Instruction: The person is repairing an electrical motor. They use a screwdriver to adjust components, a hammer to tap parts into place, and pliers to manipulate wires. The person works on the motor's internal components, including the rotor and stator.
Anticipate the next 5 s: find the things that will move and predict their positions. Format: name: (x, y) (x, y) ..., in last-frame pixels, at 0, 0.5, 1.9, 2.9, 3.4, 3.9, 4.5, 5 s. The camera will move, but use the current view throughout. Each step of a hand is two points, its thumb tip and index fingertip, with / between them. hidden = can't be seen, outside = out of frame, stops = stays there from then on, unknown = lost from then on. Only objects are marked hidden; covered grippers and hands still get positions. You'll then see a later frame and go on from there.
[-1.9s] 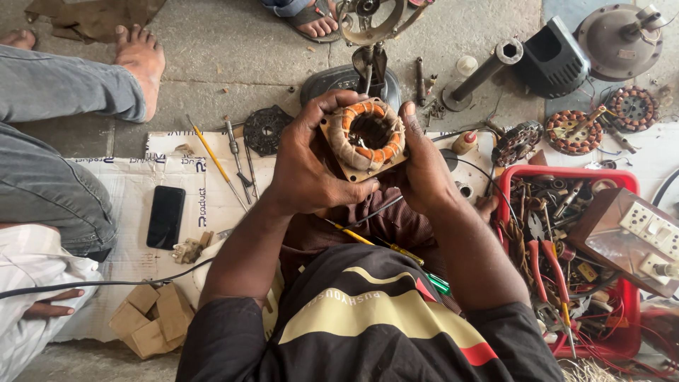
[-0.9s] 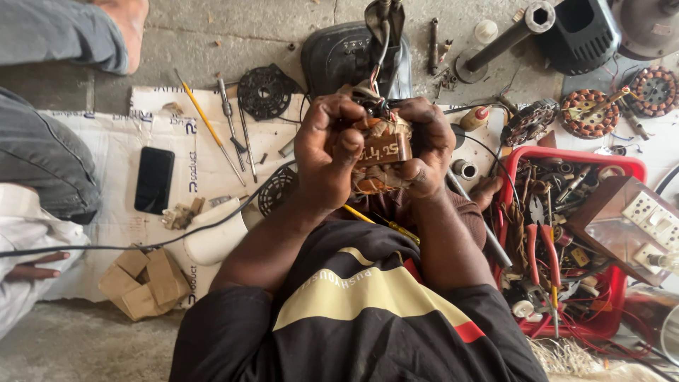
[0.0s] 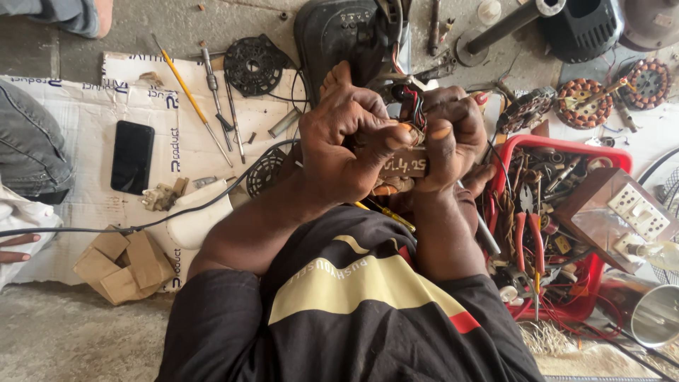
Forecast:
copper-wound motor stator: (398, 157) (413, 170) (428, 58) outside outside outside outside outside
silver motor end cover with wires threaded through: (398, 89) (398, 89) (398, 89) (398, 89) (398, 89) (398, 89) (387, 61) (429, 34)
left hand: (409, 140)/(385, 135) (389, 176)/(391, 158) outside/(438, 15) outside outside outside outside outside
right hand: (439, 122)/(432, 121) (467, 164)/(434, 141) (407, 115)/(482, 15) outside outside outside outside outside

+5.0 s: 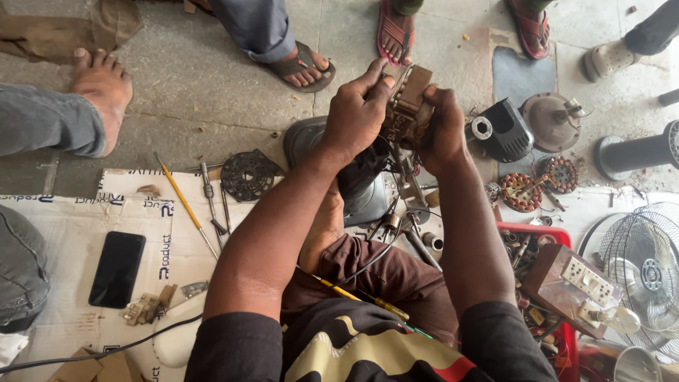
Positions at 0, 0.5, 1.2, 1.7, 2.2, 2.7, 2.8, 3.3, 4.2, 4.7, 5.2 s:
copper-wound motor stator: (407, 104) (412, 108) (414, 109) (394, 124) (379, 125) (403, 105) (401, 104) (393, 107) (385, 105) (388, 110) (387, 110)
silver motor end cover with wires threaded through: (410, 180) (410, 177) (426, 183) (435, 204) (391, 198) (450, 159) (456, 145) (448, 136) (417, 117) (418, 128) (415, 129)
metal motor housing with link arm: (386, 85) (389, 90) (394, 83) (375, 85) (360, 89) (382, 68) (382, 68) (379, 68) stops
left hand: (391, 82)/(385, 57) (394, 84)/(389, 61) (401, 82)/(400, 75) (414, 87)/(391, 74) (394, 90)/(375, 75) (412, 67)/(395, 58) (410, 74)/(391, 66) (403, 77)/(380, 77) (413, 76)/(390, 68) stops
right hand: (434, 96)/(406, 97) (437, 92)/(402, 92) (436, 101)/(419, 115) (394, 152)/(413, 108) (390, 217)/(397, 176) (419, 182)/(460, 140) (426, 170)/(465, 129) (414, 162)/(454, 109) (410, 131)/(413, 108) (415, 134)/(411, 118) (433, 120)/(406, 118)

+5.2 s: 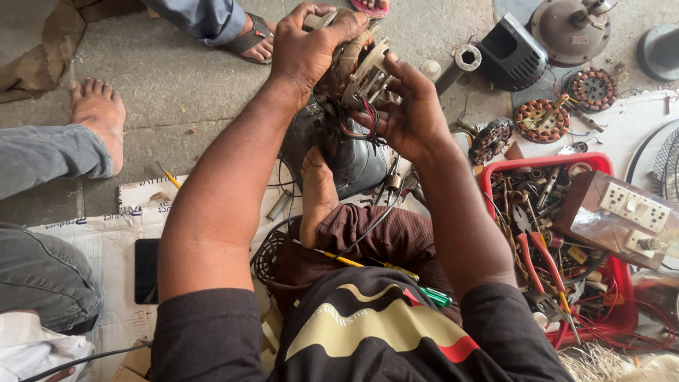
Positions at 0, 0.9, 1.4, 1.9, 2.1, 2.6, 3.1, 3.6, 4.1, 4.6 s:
copper-wound motor stator: (346, 64) (342, 62) (346, 63) (357, 52) (356, 59) (360, 60) (358, 62) (409, 103) (362, 71) (362, 72)
silver motor end cover with wires threaded through: (369, 76) (371, 87) (375, 103) (363, 122) (370, 130) (367, 117) (374, 120) (379, 154) (386, 144) (390, 138)
metal motor housing with link arm: (324, 23) (316, 21) (319, 19) (321, 28) (322, 33) (329, 40) (328, 41) (308, 59) (308, 59) (324, 66)
left hand: (357, 22)/(338, 16) (354, 23)/(340, 11) (355, 20)/(337, 13) (364, 27)/(341, 22) (356, 8)/(349, 26) outside/(353, 13) outside/(356, 15) (362, 84)/(307, 49) (335, 125)/(319, 106) (316, 12)/(338, 11)
right hand: (396, 62)/(373, 67) (413, 61)/(377, 75) (415, 84)/(372, 95) (342, 96)/(373, 48) (342, 96)/(367, 48) (377, 49)/(376, 63) (370, 43)/(355, 58) (426, 117)/(425, 103) (391, 49)/(365, 64) (381, 51)/(358, 63)

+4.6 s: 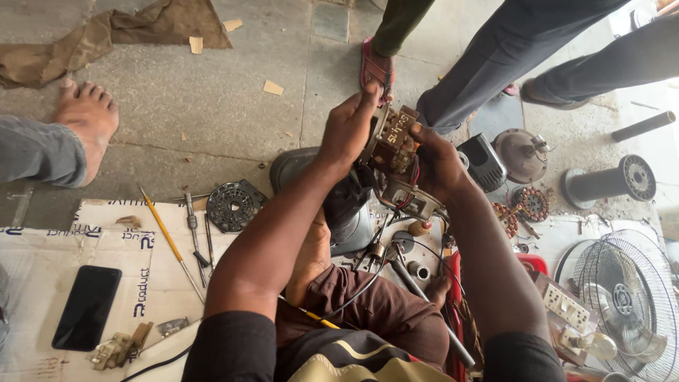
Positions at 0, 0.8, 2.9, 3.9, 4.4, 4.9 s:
copper-wound motor stator: (395, 140) (393, 138) (327, 162) (363, 165) (391, 152) (379, 158)
silver motor end cover with wires threaded through: (410, 198) (405, 198) (329, 214) (367, 213) (398, 198) (388, 202)
small oil bottle with red cap: (420, 227) (420, 227) (420, 227) (430, 231) (437, 221) (425, 218)
left hand: (374, 88)/(383, 90) (375, 89)/(392, 97) (346, 132)/(338, 122) (379, 134)/(368, 126) (387, 126)/(376, 113) (382, 127)/(372, 115)
right hand: (417, 128)/(389, 132) (413, 124)/(389, 131) (418, 261)/(407, 260) (426, 230)/(415, 231) (428, 224)/(427, 226) (413, 223)/(417, 220)

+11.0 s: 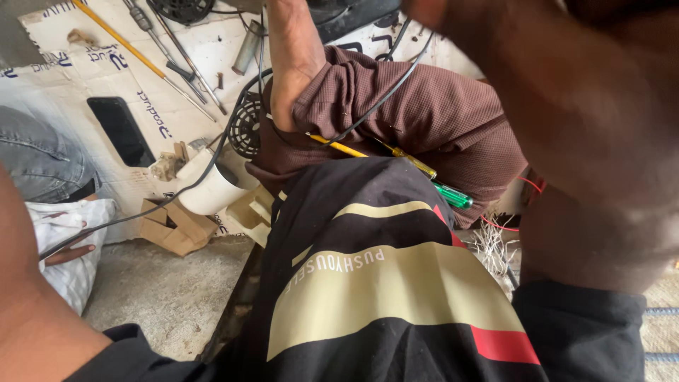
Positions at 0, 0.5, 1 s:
right hand: (472, 116)/outside (502, 63)/outside unknown

